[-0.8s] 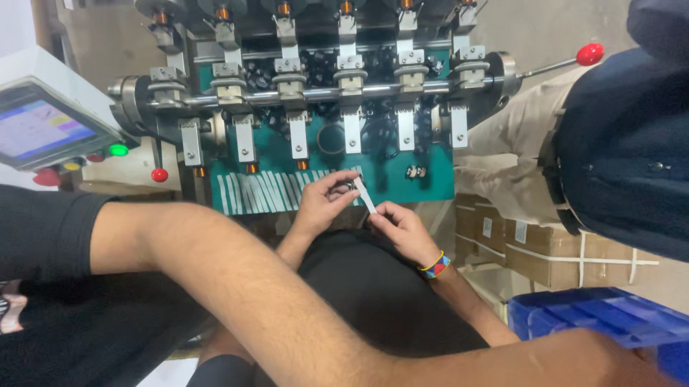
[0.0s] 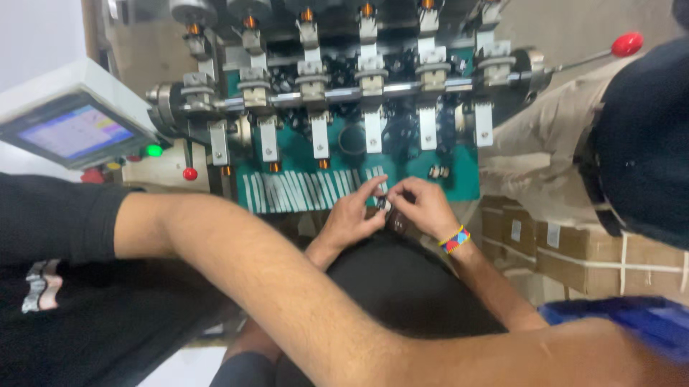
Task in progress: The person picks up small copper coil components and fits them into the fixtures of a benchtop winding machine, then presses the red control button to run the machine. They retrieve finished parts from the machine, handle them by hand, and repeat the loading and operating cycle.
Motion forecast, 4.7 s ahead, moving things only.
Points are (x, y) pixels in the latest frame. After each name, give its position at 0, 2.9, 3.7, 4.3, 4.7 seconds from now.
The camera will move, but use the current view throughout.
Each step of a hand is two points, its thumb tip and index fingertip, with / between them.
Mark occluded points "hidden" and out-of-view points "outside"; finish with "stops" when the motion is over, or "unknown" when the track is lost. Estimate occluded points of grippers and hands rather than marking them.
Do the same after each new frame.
copper coil bobbin: (323, 163) (323, 163) (322, 181) (302, 232) (302, 226)
left hand: (381, 216)/(381, 179) (305, 198)/(287, 186) (297, 204)/(294, 196) (295, 240)/(306, 222) (302, 236)/(307, 214)

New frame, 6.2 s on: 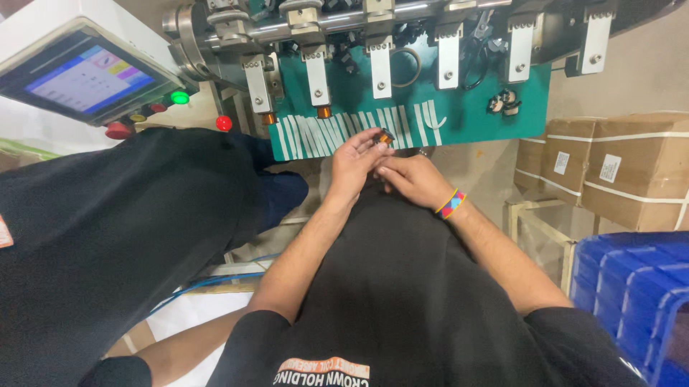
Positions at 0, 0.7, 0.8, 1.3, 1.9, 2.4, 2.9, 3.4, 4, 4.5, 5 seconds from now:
copper coil bobbin: (384, 139) (380, 147) (386, 143) (384, 168) (363, 170) (368, 166) (460, 129) (459, 107) stops
copper coil bobbin: (323, 112) (323, 112) (323, 112) (323, 112) (323, 112) (323, 112) (323, 112) (323, 112) (335, 136) (346, 158) (344, 149)
white tape strip: (435, 121) (453, 105) (435, 128) (400, 177) (370, 168) hidden hidden hidden hidden hidden hidden
left hand: (378, 144)/(377, 127) (379, 158)/(376, 137) (387, 154)/(383, 132) (385, 175)/(394, 153) (352, 167)/(369, 159) (373, 172)/(370, 132) (349, 127)/(332, 120) (306, 113)/(310, 110) (325, 162)/(314, 85) (328, 175)/(336, 150) (336, 155)/(344, 137)
right hand: (388, 164)/(388, 170) (449, 120)/(451, 115) (436, 154)/(439, 145) (399, 167)/(400, 143) (381, 164)/(380, 158) (382, 157)/(383, 152) (453, 130)/(461, 114) (352, 123)/(350, 108) (335, 107)/(321, 112) (356, 135)/(364, 168) (358, 160)/(355, 165)

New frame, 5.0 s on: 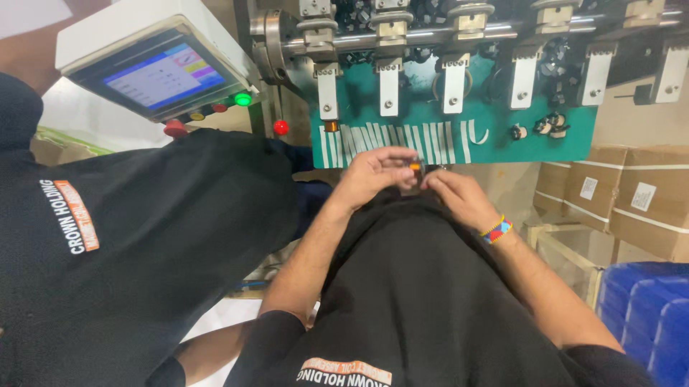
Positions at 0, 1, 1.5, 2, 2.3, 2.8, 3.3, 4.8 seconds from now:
copper coil bobbin: (415, 168) (439, 146) (433, 146) (417, 165) (412, 165) (419, 154) (436, 169) (432, 150)
left hand: (408, 174)/(414, 155) (436, 156)/(430, 138) (431, 159)/(426, 135) (414, 175)/(417, 158) (413, 176)/(411, 159) (420, 168)/(415, 151) (426, 173)/(430, 157) (426, 162)/(423, 143)
right hand: (428, 179)/(422, 183) (439, 171)/(437, 175) (441, 153)/(429, 146) (453, 175)/(444, 187) (440, 182)/(438, 187) (439, 176)/(438, 181) (449, 164)/(445, 166) (437, 175)/(437, 173)

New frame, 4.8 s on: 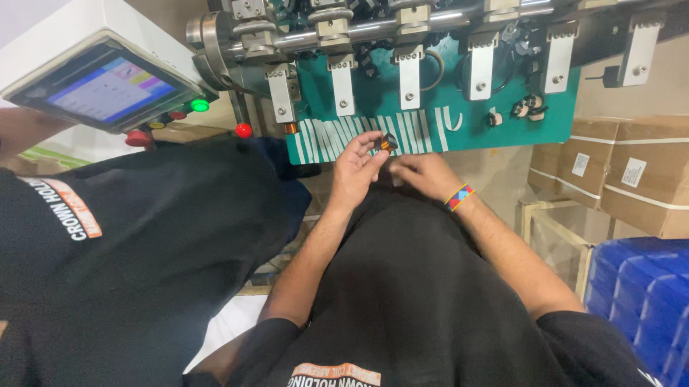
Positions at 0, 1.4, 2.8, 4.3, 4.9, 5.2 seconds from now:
copper coil bobbin: (386, 143) (412, 154) (398, 162) (451, 112) stops
white tape strip: (450, 125) (414, 140) (394, 157) hidden hidden hidden
left hand: (383, 155)/(380, 135) (408, 164)/(415, 140) (387, 168)/(392, 141) (295, 138)/(294, 137) (303, 171)/(303, 168) (300, 179)/(299, 174)
right hand: (398, 167)/(399, 164) (418, 157)/(420, 134) (406, 166)/(406, 149) (315, 144)/(311, 131) (379, 171)/(378, 163) (399, 197)/(399, 191)

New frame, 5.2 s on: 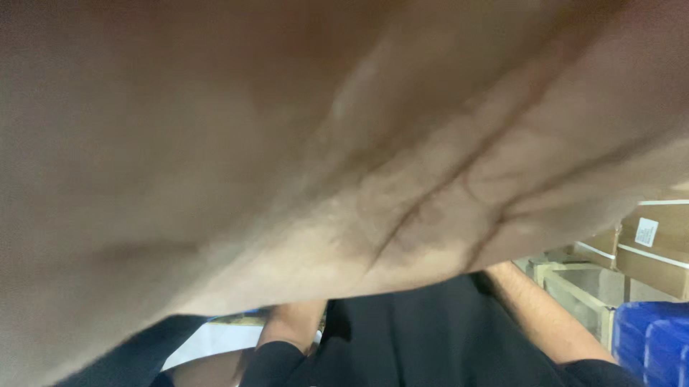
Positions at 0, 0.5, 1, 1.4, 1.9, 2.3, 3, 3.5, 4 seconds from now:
copper coil bobbin: hidden hidden hidden hidden hidden (397, 168) (385, 183) (398, 200) (404, 190)
white tape strip: hidden hidden hidden hidden hidden (430, 188) (405, 194) (401, 199) hidden
left hand: (340, 206)/(339, 203) (349, 214)/(348, 209) (370, 183)/(367, 174) (375, 186)/(371, 174) (392, 182)/(387, 165) (400, 179)/(394, 157) (394, 195)/(394, 171) (392, 201)/(404, 181) (415, 193)/(410, 162)
right hand: (431, 232)/(430, 227) (430, 231)/(431, 226) (454, 157)/(458, 151) (457, 180)/(461, 175) (449, 146)/(455, 143) (443, 182)/(440, 174) (416, 221)/(416, 223) (418, 184)/(420, 174) (421, 192)/(418, 178)

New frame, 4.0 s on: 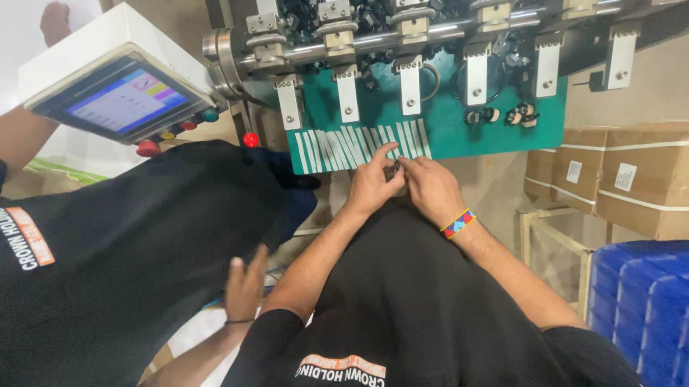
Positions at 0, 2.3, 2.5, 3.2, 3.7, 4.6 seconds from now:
copper coil bobbin: (394, 168) (461, 123) stops
bunch of black bobbins: hidden hidden (369, 133) (411, 186) (472, 163) (504, 160)
black plastic bobbin: hidden hidden hidden (439, 167) (586, 107) (598, 101)
left hand: (403, 174)/(397, 145) (374, 73)/(370, 64) (365, 106)/(380, 104) (428, 159)/(433, 168) (485, 145)/(481, 133) (521, 137)/(512, 125)

